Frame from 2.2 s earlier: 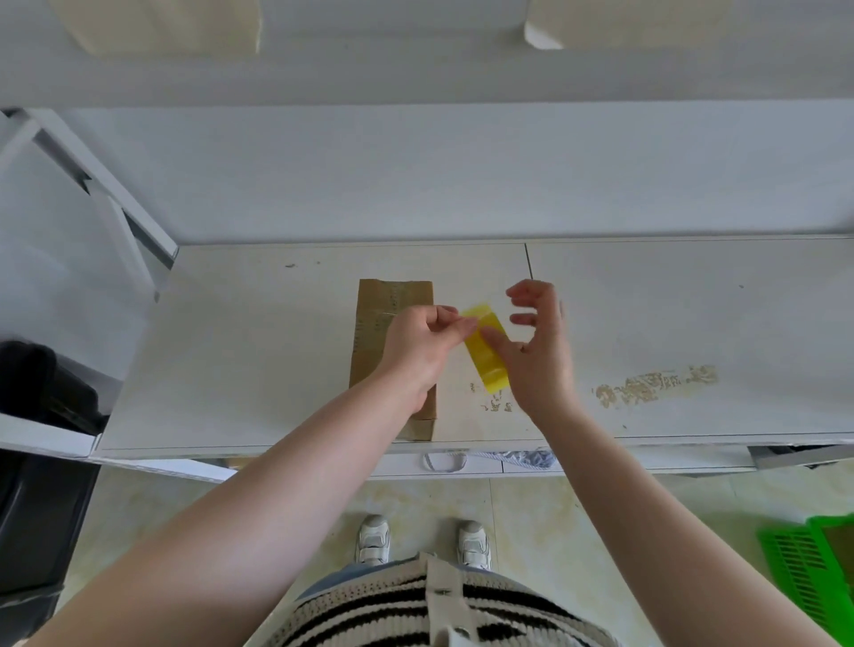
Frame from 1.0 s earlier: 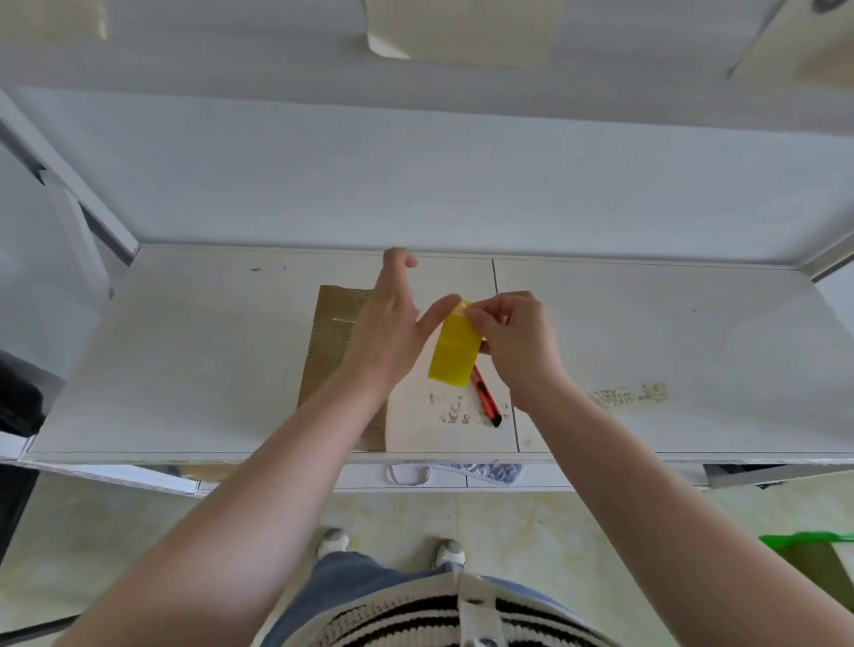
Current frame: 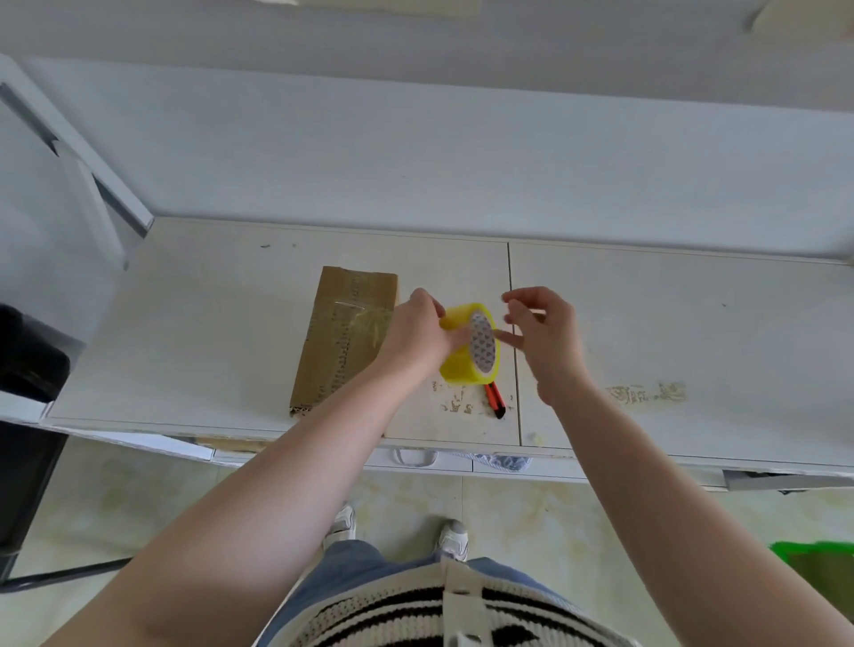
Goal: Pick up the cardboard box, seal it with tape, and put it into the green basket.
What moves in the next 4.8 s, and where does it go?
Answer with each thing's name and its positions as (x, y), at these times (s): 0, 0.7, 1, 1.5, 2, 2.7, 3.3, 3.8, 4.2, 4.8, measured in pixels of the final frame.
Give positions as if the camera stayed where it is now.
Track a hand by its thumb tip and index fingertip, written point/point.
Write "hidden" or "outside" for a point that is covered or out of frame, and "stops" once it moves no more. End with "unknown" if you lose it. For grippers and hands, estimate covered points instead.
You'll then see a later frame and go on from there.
yellow tape roll: (471, 344) (497, 337) (551, 357) (563, 357) stops
red and black utility knife: (492, 394) (548, 363) (610, 383) stops
brown cardboard box with torn label: (344, 341) (344, 341) (344, 341) (344, 341) (344, 341) (356, 352) (361, 346) (354, 357) (356, 356) (314, 353)
left hand: (476, 320)/(440, 310) (480, 323)/(463, 317) (531, 355)/(514, 354) (541, 351)/(528, 355) (539, 354)/(510, 354) (357, 308)/(305, 304) (344, 302)/(313, 318) (281, 319)/(279, 306) (368, 316)/(348, 270) (322, 295)/(278, 272)
right hand: (517, 308)/(506, 303) (550, 381)/(558, 378) (605, 392)/(620, 390) (618, 381)/(621, 380) (620, 379)/(621, 379) (372, 321)/(377, 304) (377, 319)/(369, 305) (353, 334)/(399, 300) (385, 334)/(398, 305) (358, 314)/(346, 305)

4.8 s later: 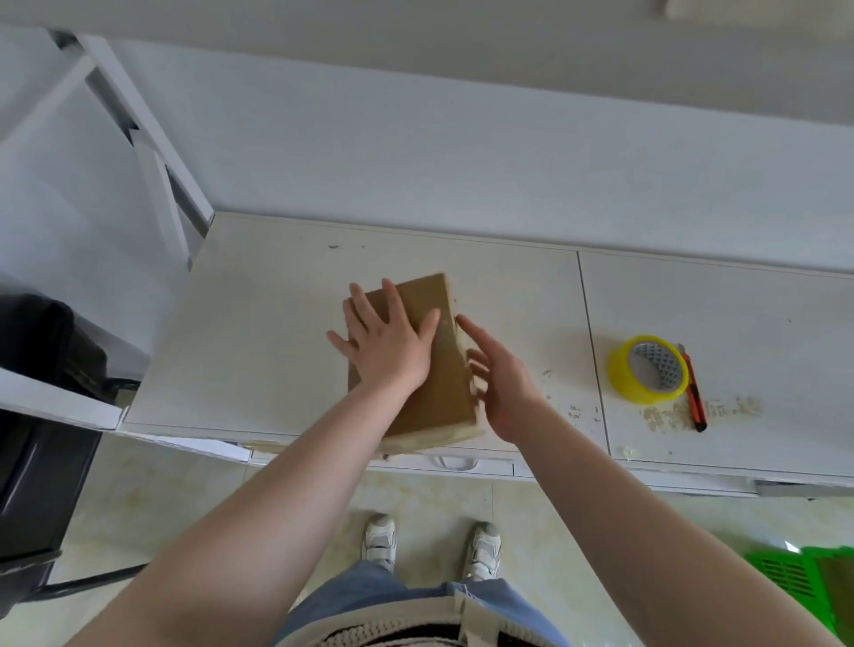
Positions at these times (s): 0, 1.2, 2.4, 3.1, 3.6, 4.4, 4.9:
brown cardboard box with torn label: (414, 363) (607, 434) outside outside outside outside outside
left hand: (436, 305)/(381, 279) (621, 411)/(596, 391) outside outside outside outside outside
right hand: (476, 327)/(457, 316) (638, 444)/(645, 427) outside outside outside outside outside

